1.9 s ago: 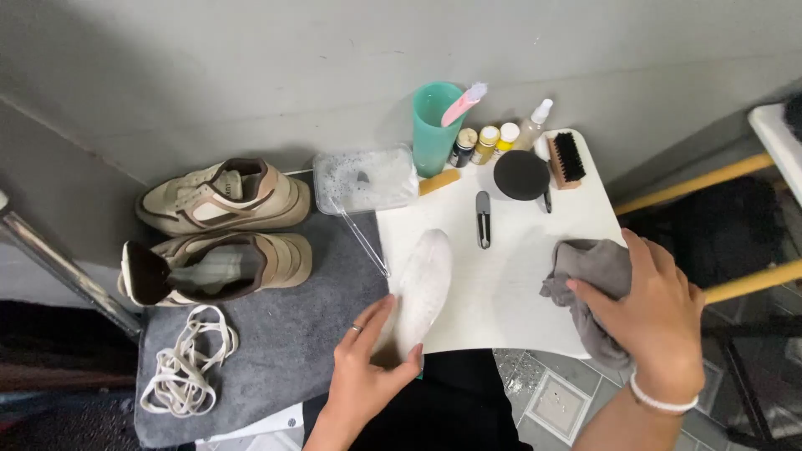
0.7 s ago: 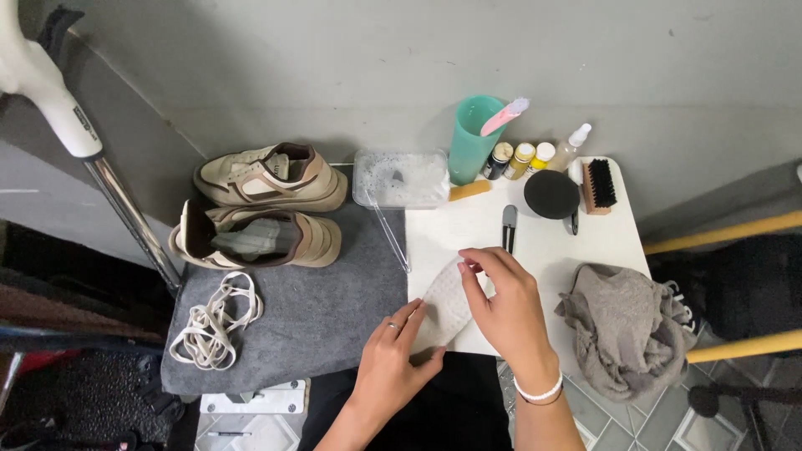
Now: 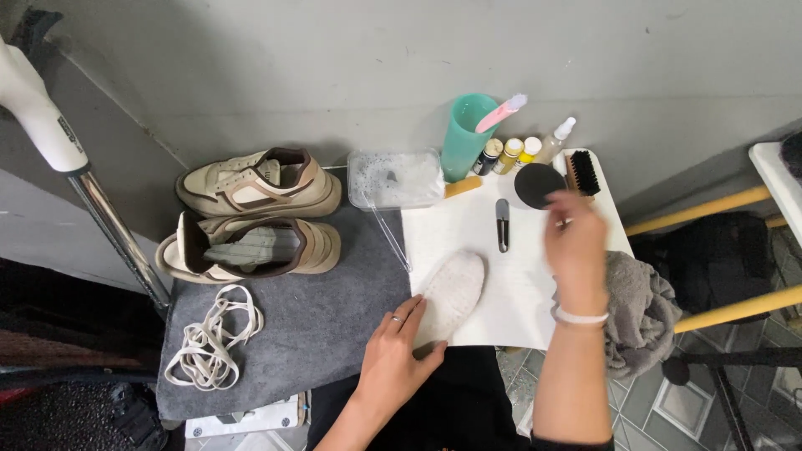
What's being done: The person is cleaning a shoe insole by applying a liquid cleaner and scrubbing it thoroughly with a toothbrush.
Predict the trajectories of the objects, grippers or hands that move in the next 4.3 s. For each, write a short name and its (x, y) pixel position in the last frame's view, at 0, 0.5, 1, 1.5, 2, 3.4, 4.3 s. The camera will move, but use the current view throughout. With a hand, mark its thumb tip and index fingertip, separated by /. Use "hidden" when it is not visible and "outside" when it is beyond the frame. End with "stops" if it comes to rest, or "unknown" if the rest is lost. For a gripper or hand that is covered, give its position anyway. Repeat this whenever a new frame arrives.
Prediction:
wooden brush with black bristles: (581, 173) (581, 173) (633, 155) (561, 242) (616, 182) (584, 180) (584, 180)
clear plastic toothbrush: (390, 236) (390, 236) (390, 236) (390, 236) (390, 236) hidden (486, 277)
right hand: (561, 213)/(547, 198) (568, 191)/(591, 190) (650, 172)/(662, 195) (568, 219)/(570, 224) (634, 187)/(641, 205) (436, 228)/(428, 211) (507, 294)/(493, 281)

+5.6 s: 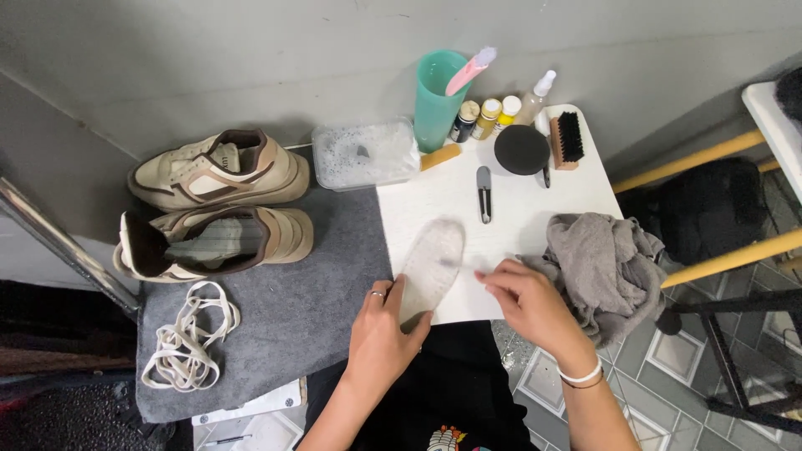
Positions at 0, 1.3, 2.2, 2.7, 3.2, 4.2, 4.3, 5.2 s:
clear plastic toothbrush: (471, 271) (350, 227) stops
pink long-handled brush: (470, 71) (470, 71) (447, 86) (497, 72) (499, 81) (494, 92) (493, 90) (480, 241)
left hand: (428, 316)/(400, 276) (426, 315)/(401, 276) (428, 316)/(399, 274) (428, 314)/(398, 273) (427, 308)/(403, 263) (425, 299)/(402, 256) (424, 300)/(403, 257) (431, 295)/(401, 261)
right hand: (488, 290)/(476, 286) (355, 213)/(354, 198) (506, 76)/(485, 91) (535, 69)/(521, 73) (564, 110)/(528, 82) (550, 123)/(515, 95) (548, 123)/(515, 94) (514, 268)/(499, 251)

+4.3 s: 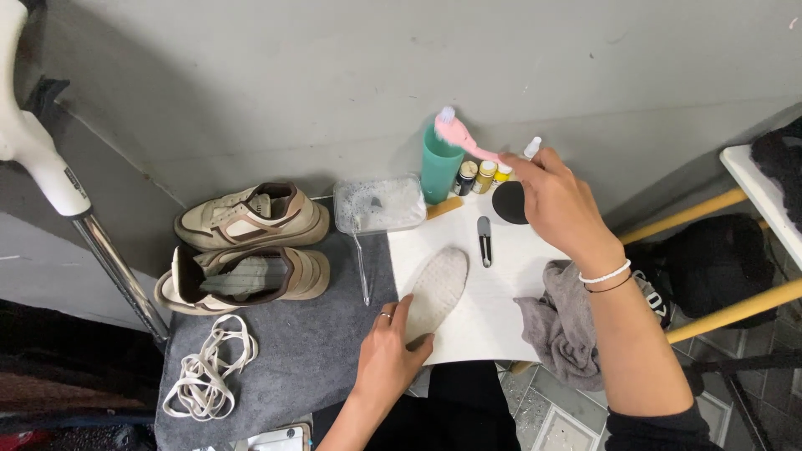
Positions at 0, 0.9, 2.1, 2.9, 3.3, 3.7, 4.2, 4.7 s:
pink long-handled brush: (484, 153) (479, 281) (474, 288) (460, 305) (460, 319) (453, 300) (450, 295) (444, 294)
right hand: (530, 178)/(501, 156) (510, 306)/(496, 291) (501, 306)/(493, 294) (475, 349)/(469, 318) (474, 367)/(469, 334) (468, 345)/(460, 313) (466, 339)/(458, 308) (460, 336)/(451, 307)

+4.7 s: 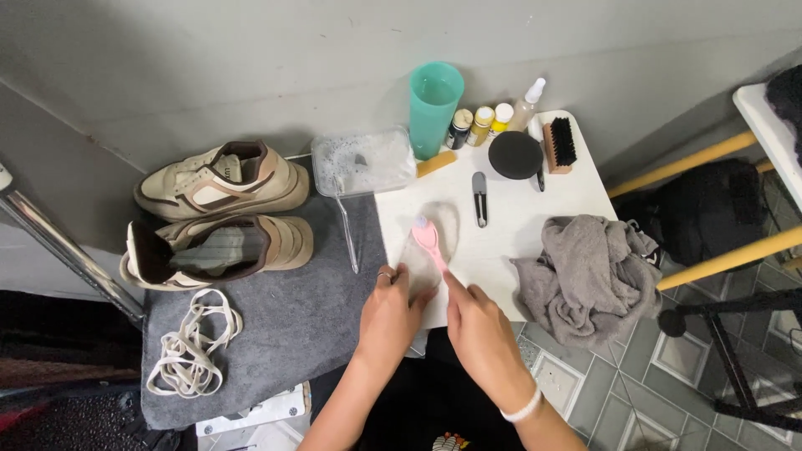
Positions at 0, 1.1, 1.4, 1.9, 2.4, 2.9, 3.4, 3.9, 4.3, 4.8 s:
pink long-handled brush: (437, 258) (444, 281) (437, 251) (443, 244) (451, 244) (461, 252) (466, 253) (465, 251) (459, 261) (462, 262)
right hand: (454, 301)/(444, 270) (465, 328)/(453, 296) (454, 289)/(445, 262) (461, 279)/(451, 257) (469, 281)/(459, 252) (477, 292)/(468, 262) (482, 296)/(474, 265) (481, 292)/(472, 258) (474, 304)/(465, 271) (481, 305)/(469, 271)

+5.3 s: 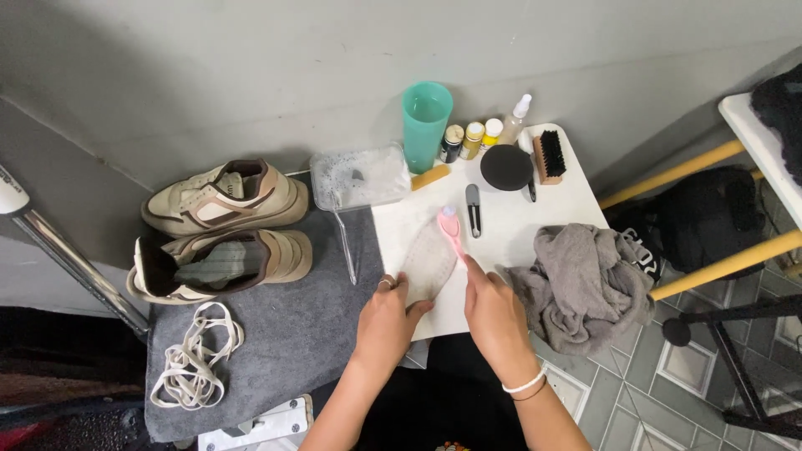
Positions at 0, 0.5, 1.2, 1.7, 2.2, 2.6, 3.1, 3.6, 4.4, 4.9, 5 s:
pink long-handled brush: (459, 248) (463, 258) (455, 253) (448, 259) (442, 269) (445, 297) (446, 294) (503, 180) (447, 84) stops
right hand: (474, 281)/(467, 261) (476, 297)/(471, 268) (470, 288)/(463, 260) (465, 297)/(457, 269) (460, 309)/(450, 281) (467, 342)/(455, 308) (470, 336)/(456, 304) (547, 224)/(524, 233) (469, 63)/(464, 71) (370, 164)/(361, 162) (341, 218)/(352, 229)

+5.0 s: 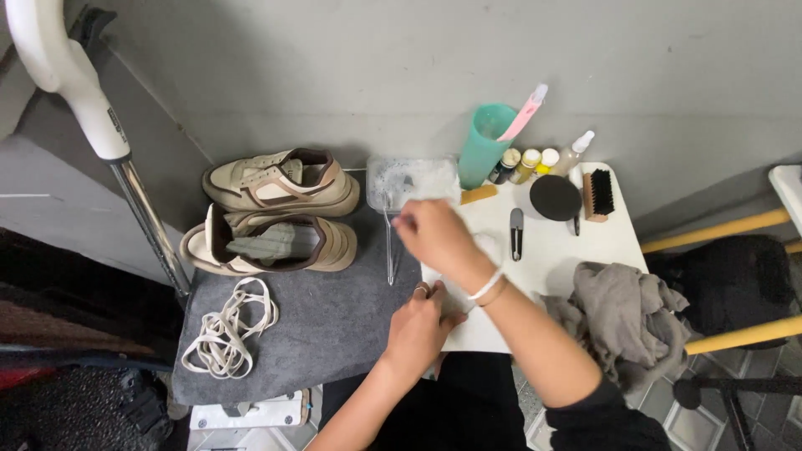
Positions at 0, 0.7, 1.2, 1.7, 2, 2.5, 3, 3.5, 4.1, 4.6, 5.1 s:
clear plastic toothbrush: (390, 246) (430, 168) (428, 168) (499, 273) (489, 276) (498, 272) (494, 293) (504, 288) (504, 289) (503, 297) (496, 307)
right hand: (396, 221)/(403, 233) (443, 177)/(447, 180) (456, 184)/(448, 192) (515, 288)/(504, 276) (504, 293)/(491, 278) (512, 290)/(499, 276) (507, 308)/(501, 309) (516, 303)/(510, 304) (516, 307)/(506, 308) (518, 315)/(504, 317) (510, 324)/(498, 315)

